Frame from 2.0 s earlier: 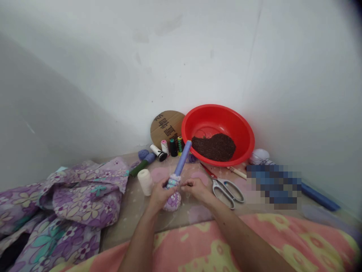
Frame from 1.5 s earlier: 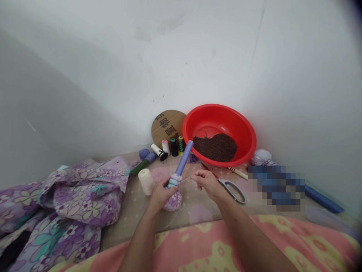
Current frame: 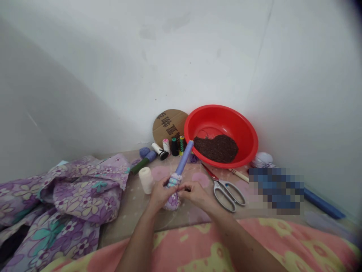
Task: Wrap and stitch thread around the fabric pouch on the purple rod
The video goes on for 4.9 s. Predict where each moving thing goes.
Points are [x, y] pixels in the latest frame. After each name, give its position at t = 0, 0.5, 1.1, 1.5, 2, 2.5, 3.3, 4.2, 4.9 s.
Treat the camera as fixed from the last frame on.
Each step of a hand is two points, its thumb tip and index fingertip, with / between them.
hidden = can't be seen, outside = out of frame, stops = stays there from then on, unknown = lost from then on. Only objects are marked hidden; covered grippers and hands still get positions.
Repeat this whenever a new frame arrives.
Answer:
needle with white thread: [180, 189] [182, 186] [189, 180] [190, 183] [190, 182] [187, 175] [186, 176] [203, 197] hidden
left hand: [176, 186]/[176, 179] [177, 188]/[175, 178] [177, 189]/[175, 178] [176, 188]/[175, 178] [176, 183]/[177, 173] [166, 173]/[169, 169] [131, 201]/[135, 181] [135, 264]/[152, 232] unknown
right hand: [179, 194]/[176, 192] [182, 187]/[184, 189] [191, 181]/[193, 184] [191, 187]/[194, 190] [191, 186]/[193, 188] [190, 179]/[190, 176] [225, 167]/[225, 163] [240, 184]/[242, 183] unknown

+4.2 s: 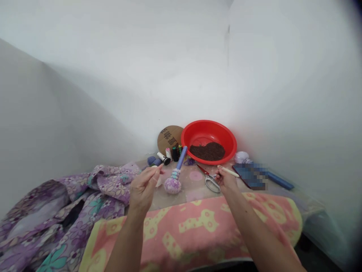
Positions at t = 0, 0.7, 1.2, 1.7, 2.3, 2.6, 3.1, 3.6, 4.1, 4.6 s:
needle with white thread: [189, 169] [180, 174] [176, 175] [205, 183] [190, 171] [186, 169] [194, 170] [200, 155] [182, 187] [194, 172]
left hand: [158, 174]/[163, 168] [141, 178]/[147, 168] [141, 175]/[139, 163] [198, 206]/[210, 190] [205, 190]/[225, 180] [167, 166]/[174, 167] [185, 179]/[185, 191] [217, 187]/[216, 187] [169, 168]/[170, 167] [172, 173]/[171, 170]

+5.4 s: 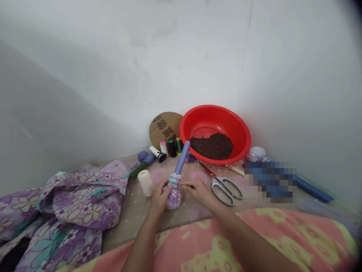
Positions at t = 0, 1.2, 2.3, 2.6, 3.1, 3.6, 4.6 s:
purple rod with floral fabric pouch: [175, 178] [177, 178] [178, 179] [178, 179] [179, 179] [179, 179] [181, 185]
left hand: [171, 184]/[172, 181] [171, 187]/[172, 181] [172, 188]/[174, 181] [172, 188]/[174, 181] [175, 189]/[176, 182] [176, 188]/[176, 184] [180, 188]/[173, 184]
right hand: [183, 186]/[178, 185] [181, 190]/[177, 189] [181, 188]/[180, 190] [182, 189]/[180, 188] [184, 191]/[179, 185] [185, 181]/[180, 179] [170, 182]/[171, 184]

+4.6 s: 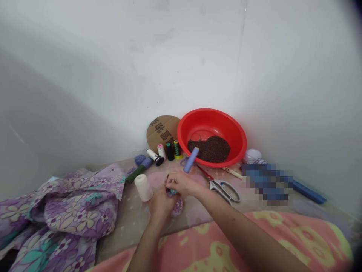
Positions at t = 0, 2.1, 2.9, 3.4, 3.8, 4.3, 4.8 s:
purple rod with floral fabric pouch: [179, 189] [171, 181] [167, 181] stops
needle with white thread: hidden [184, 196] [194, 190] [199, 187] [197, 177] [194, 171] [195, 170]
left hand: [178, 192]/[171, 188] [171, 190]/[168, 189] [169, 188]/[167, 189] [168, 187]/[166, 188] [167, 186]/[165, 188] [168, 185]/[163, 180] [168, 185]/[164, 180]
right hand: [168, 186]/[168, 188] [185, 203]/[185, 205] [198, 193]/[199, 195] [218, 190]/[213, 192] [203, 179]/[209, 177] [207, 161]/[211, 164] [207, 166]/[213, 168]

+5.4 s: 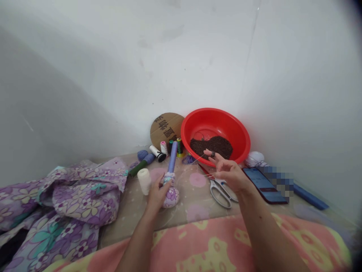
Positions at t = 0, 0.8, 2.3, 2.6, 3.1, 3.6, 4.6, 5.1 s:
purple rod with floral fabric pouch: [170, 177] [173, 177] [180, 180] stops
needle with white thread: [196, 162] [200, 176] [183, 163] [182, 161] [183, 159] [185, 160] [192, 162] [194, 163]
left hand: [171, 181]/[165, 173] [170, 180]/[167, 174] [165, 149]/[164, 158] [154, 144]/[157, 149] [148, 144]/[151, 148] [144, 145]/[148, 148] [121, 135]/[129, 139] [125, 143]/[132, 145]
right hand: [215, 174]/[221, 175] [219, 174]/[225, 176] [202, 164]/[207, 165] [209, 162]/[214, 165] [213, 164]/[215, 161] [214, 166]/[215, 164] [216, 163]/[214, 162] [217, 157]/[214, 152]

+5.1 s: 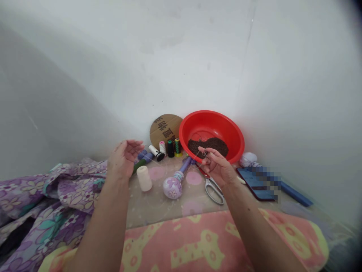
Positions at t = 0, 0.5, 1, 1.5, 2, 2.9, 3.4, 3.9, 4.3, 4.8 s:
needle with white thread: [189, 160] [192, 158] [195, 160] [195, 161] [195, 158] [105, 142] [126, 147] [146, 151] [160, 154] [170, 152]
left hand: [127, 141]/[134, 142] [124, 144]/[129, 146] [113, 145]/[120, 143] [98, 141]/[106, 139] [106, 144]/[112, 143] [80, 138]/[87, 136] unknown
right hand: [210, 155]/[207, 151] [209, 152]/[208, 142] [218, 149]/[216, 143] [212, 152]/[214, 147] [210, 152]/[211, 139] [208, 155]/[205, 153] [187, 178]/[183, 171] [169, 169]/[169, 171] [162, 154]/[161, 157] [173, 136]/[171, 141]

